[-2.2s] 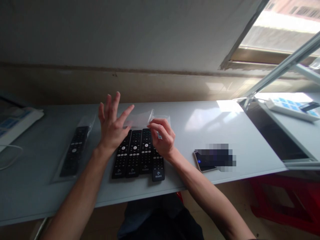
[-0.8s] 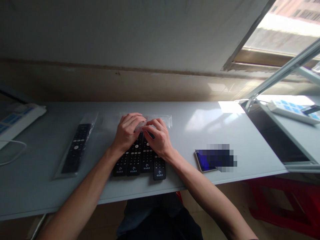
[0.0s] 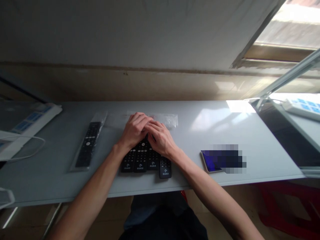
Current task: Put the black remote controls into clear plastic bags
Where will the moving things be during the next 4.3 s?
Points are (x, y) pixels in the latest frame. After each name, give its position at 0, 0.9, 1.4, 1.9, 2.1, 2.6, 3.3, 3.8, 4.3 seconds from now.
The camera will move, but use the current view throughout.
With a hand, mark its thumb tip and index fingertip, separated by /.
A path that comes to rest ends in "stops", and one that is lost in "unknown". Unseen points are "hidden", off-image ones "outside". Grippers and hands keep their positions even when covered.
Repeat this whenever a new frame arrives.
black remote control: (165, 162) (165, 151) (173, 120) (170, 128) (171, 127) (154, 128) (141, 128) (135, 130) (89, 143)
clear plastic bag: (127, 121) (130, 124) (131, 123) (129, 125) (130, 124) (129, 126) (136, 129) (132, 132) (91, 141)
left hand: (152, 125)/(154, 122) (151, 125)/(150, 121) (150, 125)/(151, 122) (150, 125)/(150, 123) (151, 126)/(151, 123) (151, 126)/(149, 126) (150, 126)/(150, 124) (151, 125)/(152, 115) (111, 122)/(107, 112)
right hand: (150, 133)/(141, 131) (160, 162)/(164, 146) (177, 128)/(183, 124) (191, 121)/(188, 126) (190, 120)/(189, 126) (168, 125)/(169, 124) (159, 127)/(161, 126) (163, 125)/(157, 128) (164, 131)/(161, 123)

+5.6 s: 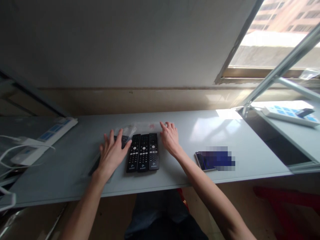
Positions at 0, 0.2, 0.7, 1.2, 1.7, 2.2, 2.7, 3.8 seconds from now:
black remote control: (108, 156) (115, 156) stops
clear plastic bag: (149, 127) (151, 127) (148, 128) (148, 125) (149, 127) (150, 127) (127, 120) (126, 123)
left hand: (130, 140)/(123, 130) (145, 132)/(142, 117) (142, 126)/(148, 123) (128, 123)/(137, 115) (146, 128)/(150, 128) (139, 126)/(145, 119) (140, 118)/(141, 118) (131, 118)/(128, 115)
right hand: (164, 132)/(159, 125) (160, 130)/(158, 131) (159, 130)/(153, 126) (168, 125)/(164, 125) (157, 128)/(153, 129) (160, 127)/(162, 116) (152, 129)/(153, 125) (152, 131)/(155, 126)

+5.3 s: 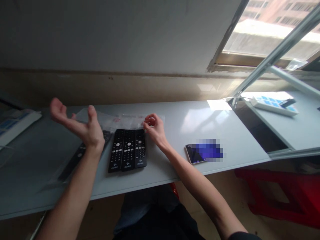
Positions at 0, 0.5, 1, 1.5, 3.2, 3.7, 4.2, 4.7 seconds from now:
black remote control: (140, 147) (140, 147) (140, 147) (140, 147) hidden (152, 119) (123, 129) (128, 123)
clear plastic bag: (111, 121) (114, 125) (112, 122) (110, 123) (98, 132) (101, 128) (100, 131) (113, 128)
left hand: (113, 107)/(109, 100) (140, 127)/(135, 113) (136, 125)/(140, 117) (139, 127)/(140, 123) (128, 123)/(131, 121) (132, 125)/(134, 124) (134, 125)/(137, 124) (127, 123)/(128, 123)
right hand: (143, 124)/(146, 121) (140, 123)/(137, 123) (138, 123)/(139, 125) (136, 128)/(136, 129) unknown

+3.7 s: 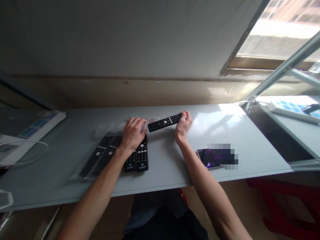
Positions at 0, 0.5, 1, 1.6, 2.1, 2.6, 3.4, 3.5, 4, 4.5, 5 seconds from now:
black remote control: (166, 122) (139, 131) (144, 125) (126, 131) (86, 145) (87, 149) (90, 148) stops
clear plastic bag: (120, 129) (120, 132) (132, 130) (124, 133) (88, 143) (87, 150) (90, 148) stops
clear plastic bag: hidden hidden hidden hidden (153, 123) (153, 123) (159, 112) (153, 113) (143, 119) (142, 120) (132, 122)
left hand: (145, 127)/(147, 126) (148, 127)/(150, 126) (141, 124)/(142, 125) (142, 123)/(141, 124) (103, 128)/(94, 126) (105, 128)/(100, 123) (153, 121)/(154, 113) (154, 123)/(155, 113) (131, 118)/(143, 108) (130, 116)/(134, 102) (148, 124)/(151, 117)
right hand: (185, 113)/(180, 116) (149, 123)/(153, 123) (162, 115)/(164, 119) (149, 122)/(144, 125) (152, 128)/(148, 119) (157, 125)/(155, 127) (157, 119)/(156, 122) (154, 123)/(152, 124) (162, 113)/(156, 111) (153, 118)/(154, 117) (152, 123)/(154, 116)

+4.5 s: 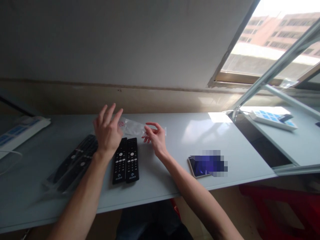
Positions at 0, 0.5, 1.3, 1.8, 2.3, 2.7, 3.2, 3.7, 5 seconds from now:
black remote control: (131, 159) (131, 159) (131, 159) (131, 159) (131, 159) (131, 159) (131, 159) (131, 159) (139, 155)
clear plastic bag: (134, 128) (123, 130) (120, 130) (119, 128) (122, 130) (125, 131) (125, 128) (123, 127) (112, 130)
left hand: (121, 124)/(127, 109) (140, 131)/(143, 125) (138, 130)/(144, 124) (138, 133)/(144, 128) (144, 135)/(148, 124) (147, 139)/(152, 122) (134, 127)/(141, 115) (120, 128)/(133, 118) (133, 132)/(139, 125)
right hand: (145, 125)/(146, 124) (144, 130)/(146, 124) (143, 129)/(148, 129) (135, 136)/(136, 133) (140, 132)/(140, 133) (144, 131)/(142, 130) (146, 126)/(141, 125) (146, 128)/(140, 126) (140, 167)/(141, 152)

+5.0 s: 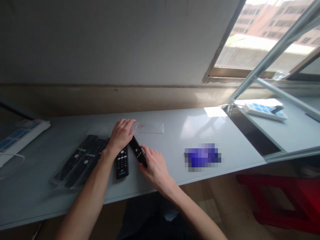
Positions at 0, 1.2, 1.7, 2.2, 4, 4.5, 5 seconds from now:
black remote control: (138, 151) (154, 126) (138, 131) (141, 127) (51, 155) (56, 157) (62, 160)
clear plastic bag: (111, 129) (114, 131) (115, 132) (130, 129) (54, 151) (58, 155) (62, 160)
clear plastic bag: (145, 128) (145, 128) (145, 128) (145, 128) (145, 128) (145, 128) (141, 114)
left hand: (132, 130)/(137, 123) (133, 131)/(137, 125) (138, 131)/(140, 129) (135, 131)/(139, 120) (77, 136)/(67, 136) unknown
right hand: (140, 163)/(140, 148) (172, 119)/(168, 123) (150, 124)/(154, 122) (160, 118)/(164, 121) (145, 137)/(136, 131) (152, 131)/(148, 132) (160, 122)/(157, 124)

